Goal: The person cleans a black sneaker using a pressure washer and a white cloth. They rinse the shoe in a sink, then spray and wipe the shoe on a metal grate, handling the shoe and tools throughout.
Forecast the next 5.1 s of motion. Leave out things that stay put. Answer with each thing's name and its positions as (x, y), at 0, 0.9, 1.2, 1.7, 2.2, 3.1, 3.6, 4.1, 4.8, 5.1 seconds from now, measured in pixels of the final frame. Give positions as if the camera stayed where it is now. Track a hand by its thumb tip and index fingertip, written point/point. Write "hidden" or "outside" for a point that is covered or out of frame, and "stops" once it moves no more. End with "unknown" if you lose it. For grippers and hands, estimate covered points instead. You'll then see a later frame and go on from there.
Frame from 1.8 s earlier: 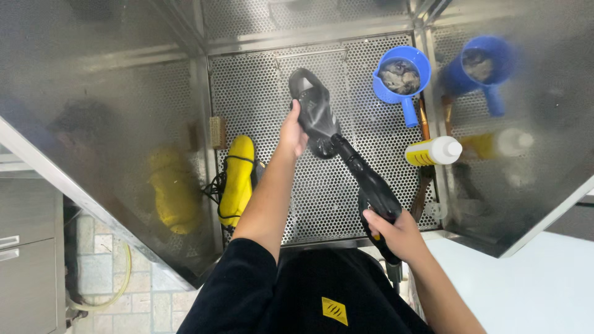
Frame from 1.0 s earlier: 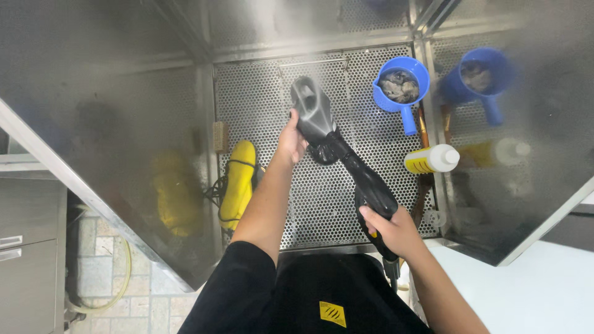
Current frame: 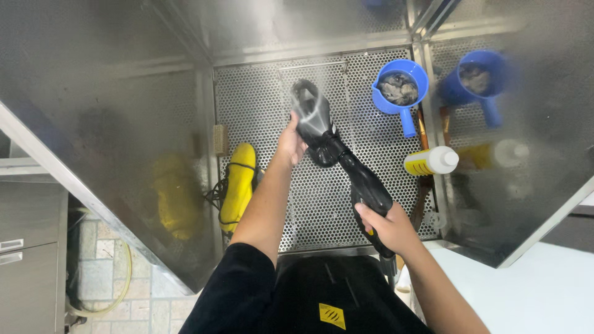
black pressure washer spray gun: (368, 186) (373, 186) (385, 198) (387, 206) (381, 194) (371, 189) (369, 188) (368, 187) (371, 190) (383, 199)
left hand: (292, 111)/(311, 115) (299, 110)/(312, 111) (309, 108)/(313, 108) (309, 108)/(318, 112) (304, 105)/(315, 113) (299, 107)/(314, 112) (299, 106)/(314, 113) (300, 107)/(315, 113) (296, 109)/(313, 112) (302, 121)/(301, 108)
right hand: (359, 208)/(362, 215) (364, 210)/(362, 205) (377, 225)/(374, 223) (378, 232)/(380, 234) (373, 217)/(378, 227) (362, 212)/(364, 220) (360, 211)/(362, 218) (357, 209)/(359, 216) (361, 213)/(363, 214) (374, 226)/(374, 225)

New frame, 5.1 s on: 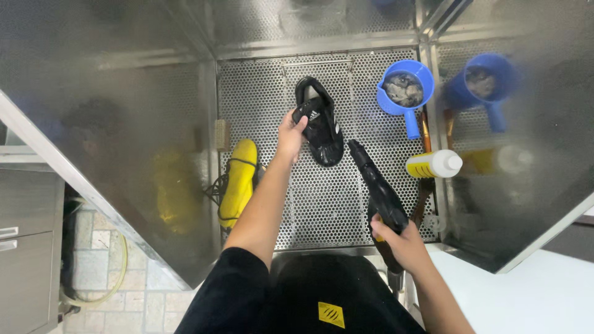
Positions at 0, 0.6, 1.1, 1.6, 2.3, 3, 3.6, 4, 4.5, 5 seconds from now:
black sneaker with white stripes: (320, 122) (327, 126) (328, 135) (328, 144) (321, 122) (309, 82) (312, 153) (313, 153) (315, 153) (320, 160)
black pressure washer spray gun: (384, 199) (384, 227) (384, 227) (391, 223) (394, 225) (386, 226) (400, 218) (375, 187) (360, 184) (361, 190)
left hand: (307, 118)/(307, 106) (310, 158)/(319, 131) (303, 161)/(308, 156) (335, 196)/(332, 187) (303, 150)/(291, 122) (285, 98)/(301, 68) (291, 158)/(276, 140) (308, 135)/(299, 121) (324, 152)/(320, 128) (321, 170)/(328, 149)
right hand: (374, 226)/(374, 225) (376, 254)/(376, 250) (377, 251)/(379, 249) (381, 245)/(382, 243) (384, 248)/(385, 246) (378, 249)/(379, 246) (395, 243)/(393, 239) (368, 204)/(371, 210) (352, 199)/(358, 207) (353, 205)/(363, 216)

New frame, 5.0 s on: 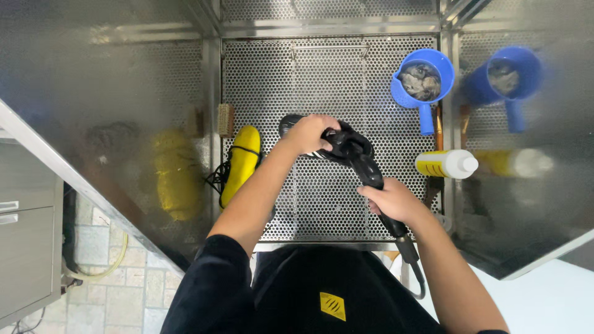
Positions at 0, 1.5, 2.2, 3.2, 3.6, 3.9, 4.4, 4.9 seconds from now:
black pressure washer spray gun: (369, 174) (366, 173) (373, 168) (369, 161) (368, 163) (367, 159) (379, 164) (374, 158)
left hand: (328, 149)/(338, 128) (328, 170)/(344, 118) (335, 169)/(349, 133) stops
right hand: (359, 190)/(368, 201) (362, 191)/(371, 201) (370, 185)/(381, 195) (366, 179)/(375, 186) (367, 183)/(375, 191) (362, 178)/(365, 181) (377, 184)/(387, 192) (368, 178)/(374, 180)

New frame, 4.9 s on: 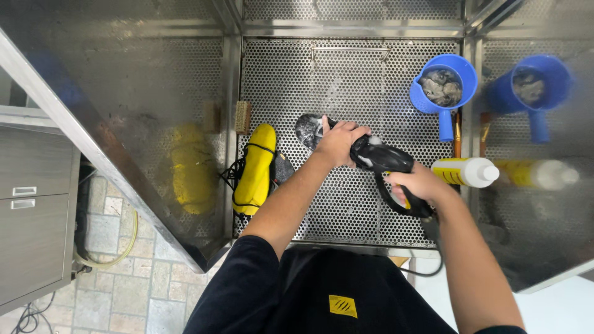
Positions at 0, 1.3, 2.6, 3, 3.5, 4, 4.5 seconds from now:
black sneaker with white stripes: (342, 142) (340, 143) (341, 142) (340, 141) (349, 147) (349, 153) (353, 141)
black pressure washer spray gun: (393, 161) (386, 165) (396, 176) (388, 174) (439, 225) (434, 222) (434, 224)
left hand: (351, 169)/(370, 132) (350, 170)/(368, 132) (351, 170)/(366, 131) (349, 168)/(365, 131) (342, 168)/(354, 132) (341, 131)/(358, 146) (336, 124)/(357, 139)
right hand: (385, 180)/(391, 183) (381, 184)/(386, 188) (388, 194)/(397, 202) (379, 189)/(387, 198) (422, 247)/(423, 239) (415, 245)/(418, 238) (414, 246)/(417, 237)

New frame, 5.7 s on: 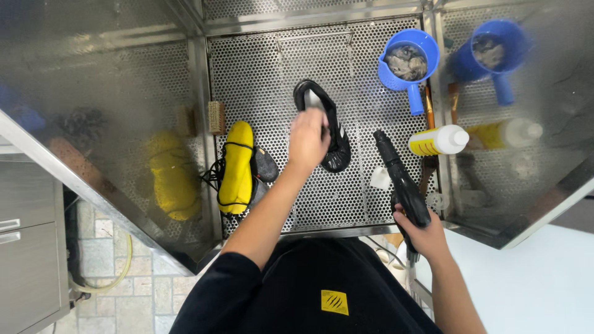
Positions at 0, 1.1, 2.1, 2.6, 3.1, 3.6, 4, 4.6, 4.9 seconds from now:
black sneaker with white stripes: (324, 125) (316, 123) (326, 130) (318, 135) (331, 137) (326, 122) stops
black pressure washer spray gun: (407, 193) (401, 195) (397, 194) (379, 182) (383, 175) (380, 174) (372, 169) stops
left hand: (325, 132)/(324, 123) (321, 138)/(320, 123) (313, 142)/(327, 133) (307, 151)/(308, 151) (333, 146)/(333, 120) (319, 139)/(336, 110) (337, 169)/(367, 139) stops
right hand: (395, 216)/(398, 208) (390, 217)/(393, 212) (388, 217)/(390, 209) (372, 202)/(376, 202) (375, 196)/(377, 194) (374, 195)/(378, 198) (367, 188)/(374, 196) stops

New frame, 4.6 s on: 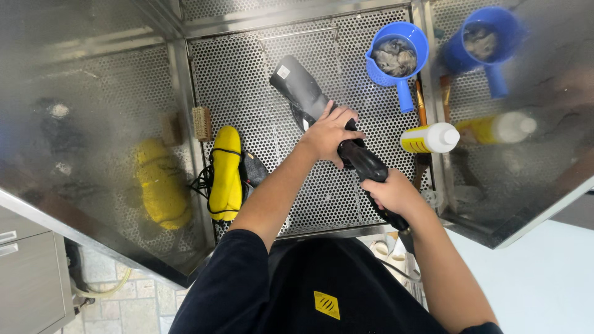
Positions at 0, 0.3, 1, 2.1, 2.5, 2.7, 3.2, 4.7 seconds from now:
black sneaker with white stripes: (320, 121) (320, 119) (320, 115) (323, 116) (323, 112) (321, 114) (332, 100) (321, 87)
black pressure washer spray gun: (369, 166) (373, 168) (371, 167) (371, 169) (383, 180) (392, 190) (398, 187) (397, 177)
left hand: (334, 170)/(364, 139) (334, 169)/(363, 138) (344, 163)/(362, 126) (353, 164)/(366, 137) (328, 118)/(342, 95) (330, 103)/(333, 99) (321, 111)/(335, 98) (325, 105)/(312, 98)
right hand: (364, 185)/(372, 193) (367, 187)/(373, 194) (365, 189)/(372, 195) (362, 189)/(369, 191) (374, 203)/(376, 205) (381, 213)/(385, 210) (386, 208)/(389, 206) (385, 194)/(388, 200)

